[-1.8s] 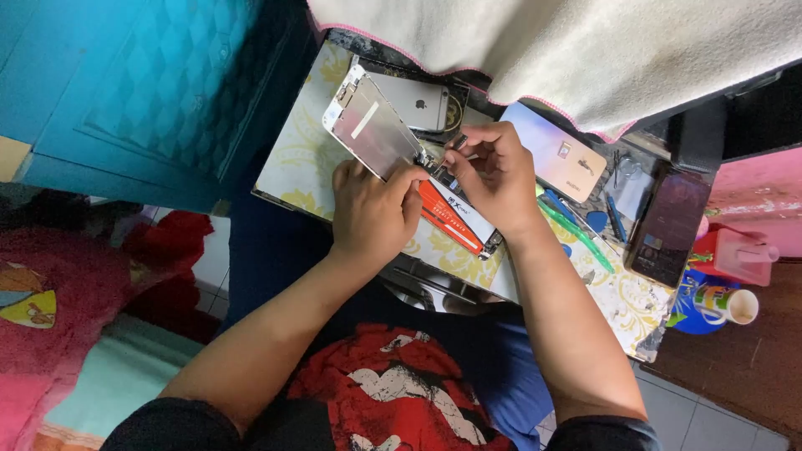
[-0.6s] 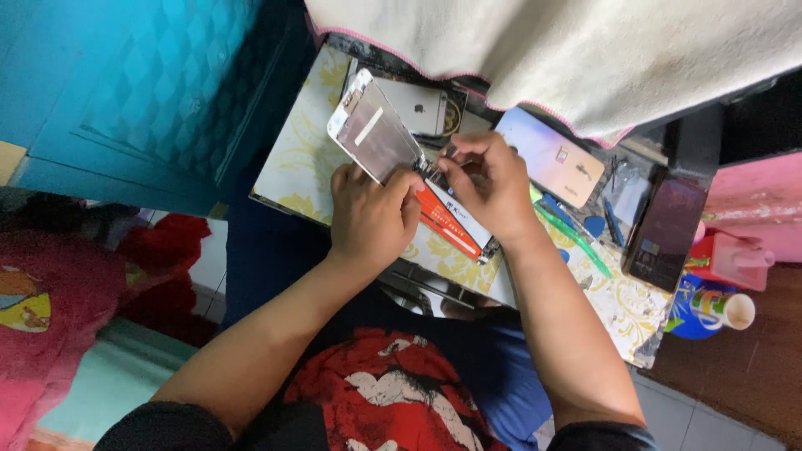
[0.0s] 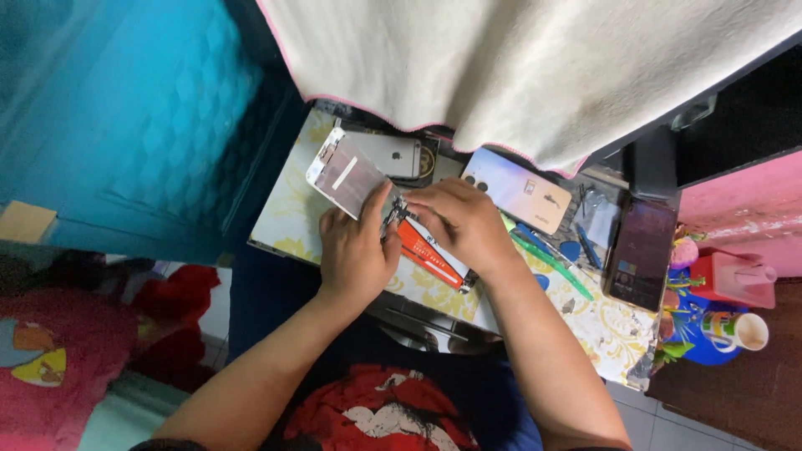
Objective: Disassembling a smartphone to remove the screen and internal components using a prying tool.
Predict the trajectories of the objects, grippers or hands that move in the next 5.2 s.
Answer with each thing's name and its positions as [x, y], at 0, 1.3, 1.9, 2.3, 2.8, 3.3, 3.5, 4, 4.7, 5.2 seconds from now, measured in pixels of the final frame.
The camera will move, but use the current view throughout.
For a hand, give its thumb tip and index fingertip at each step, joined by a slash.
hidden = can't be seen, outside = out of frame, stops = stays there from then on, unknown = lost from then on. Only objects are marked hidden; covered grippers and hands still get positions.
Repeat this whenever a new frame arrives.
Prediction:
right hand: [414, 204]/[400, 198] [415, 204]/[404, 187] [410, 204]/[399, 190] [410, 206]/[400, 189] [411, 205]/[401, 191] [412, 202]/[401, 187] [411, 206]/[403, 185] [414, 206]/[404, 187] [414, 204]/[412, 183] [414, 204]/[409, 181]

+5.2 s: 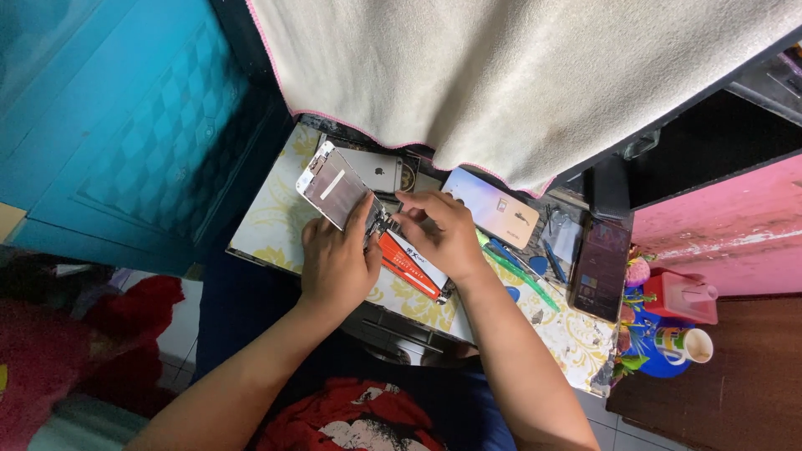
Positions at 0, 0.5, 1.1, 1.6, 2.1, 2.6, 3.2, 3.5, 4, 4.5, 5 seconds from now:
right hand: [397, 217]/[393, 195] [396, 218]/[393, 198] [396, 220]/[389, 202] [397, 219]/[388, 201] [405, 212]/[412, 190] [402, 212]/[401, 194] [404, 208]/[402, 195] [404, 211]/[401, 197] [397, 216]/[392, 199] stops

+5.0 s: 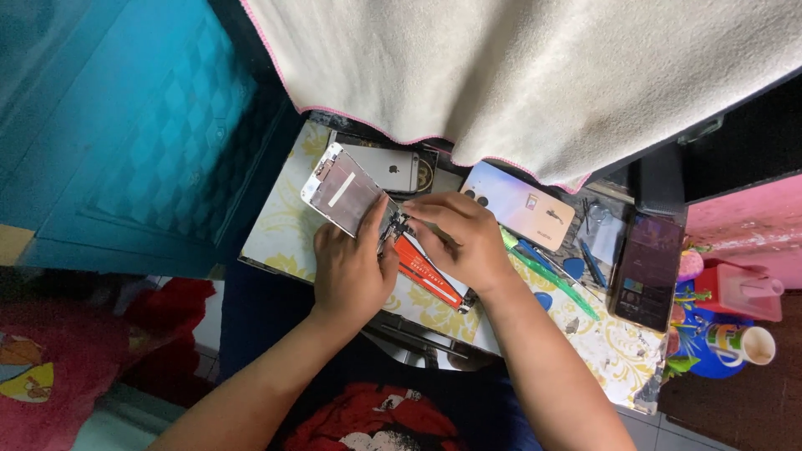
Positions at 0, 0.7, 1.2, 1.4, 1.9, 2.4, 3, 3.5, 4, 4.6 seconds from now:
small dark precision screwdriver: [409, 215] [415, 219] [413, 215] [413, 216] [416, 214] [414, 214] hidden hidden hidden [514, 194]
right hand: [412, 217]/[400, 208] [414, 222]/[408, 212] [413, 220]/[407, 212] [414, 220]/[408, 209] [414, 219]/[411, 206] [414, 220]/[409, 210] [416, 226]/[426, 233] [398, 232]/[420, 234] [404, 224]/[424, 233] [491, 191]/[500, 184]

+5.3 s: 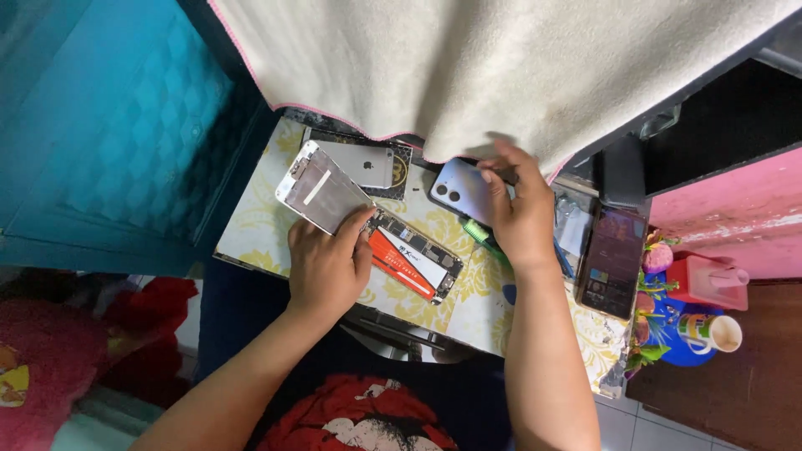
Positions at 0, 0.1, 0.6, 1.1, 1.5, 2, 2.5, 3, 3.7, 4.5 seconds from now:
white-framed smartphone screen assembly: [323, 190] [324, 190] [327, 190] [327, 187] [323, 190] [321, 183] [340, 186] [417, 247] [419, 264] [419, 264]
small dark precision screwdriver: [499, 169] [498, 167] [483, 168] [483, 166] [481, 166] [481, 165] [488, 165] [493, 165] [491, 167] [501, 168]
left hand: [360, 238]/[369, 214] [361, 237]/[371, 214] [357, 240]/[371, 215] [357, 239]/[373, 211] [357, 236]/[373, 212] [359, 232]/[350, 192] [351, 225]/[382, 202] [416, 273]/[431, 286] [447, 263]/[449, 249] [459, 199]/[457, 180]
right hand: [490, 171]/[499, 145] [487, 172]/[503, 146] [474, 169]/[484, 144] [472, 167]/[484, 143] [471, 170]/[485, 142] [472, 169]/[487, 136] [475, 167]/[492, 134] [483, 168]/[502, 134] [479, 166]/[497, 129] [488, 169]/[509, 134]

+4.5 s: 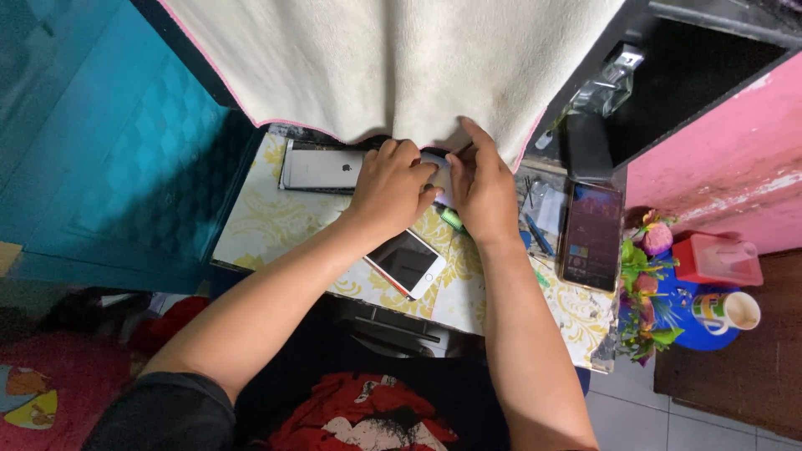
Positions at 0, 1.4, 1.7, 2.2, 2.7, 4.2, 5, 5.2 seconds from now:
small dark precision screwdriver: [464, 153] [427, 171] stops
left hand: [434, 189]/[430, 172] [382, 187]/[381, 188] stops
right hand: [452, 156]/[466, 120] [421, 174]/[422, 158] [419, 174]/[421, 159] [423, 177]/[423, 156] [416, 178]/[430, 157] [418, 178]/[432, 154] [419, 177]/[434, 153] [415, 179]/[427, 155]

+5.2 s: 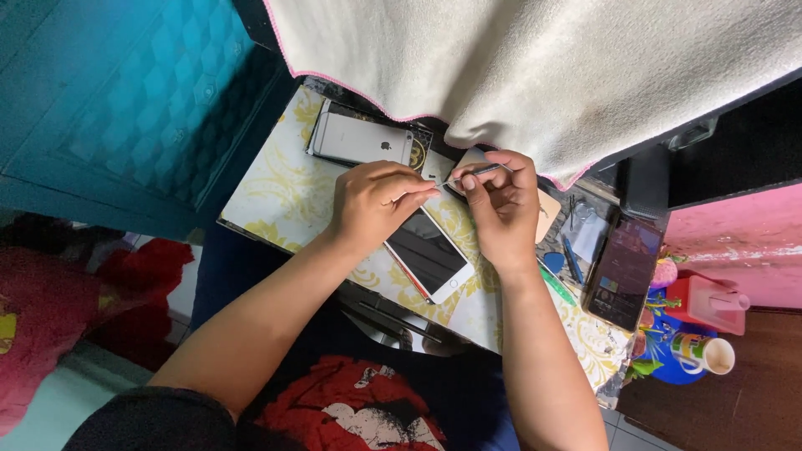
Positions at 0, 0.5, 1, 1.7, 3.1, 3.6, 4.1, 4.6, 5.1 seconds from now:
white-framed smartphone screen assembly: [426, 251] [426, 251] [426, 251] [426, 251] [426, 251] [426, 251] [421, 258] [424, 253] [402, 176]
small dark precision screwdriver: [481, 170] [480, 171] [485, 169] [469, 181] [468, 173] [470, 174] [475, 171] [490, 168] [488, 168]
left hand: [433, 181]/[436, 185] [434, 182]/[434, 185] [442, 196]/[437, 163] [438, 185]/[434, 185] [434, 183]/[428, 188] [438, 188]/[439, 177] [377, 255]/[408, 244] [382, 253]/[442, 231] [374, 222]/[413, 139]
right hand: [465, 178]/[486, 154] [464, 178]/[484, 153] [469, 177]/[490, 153] [451, 186]/[470, 162] [456, 184]/[476, 156] [457, 181]/[478, 157] [463, 180]/[487, 152] [476, 177]/[503, 150] [474, 174]/[496, 149]

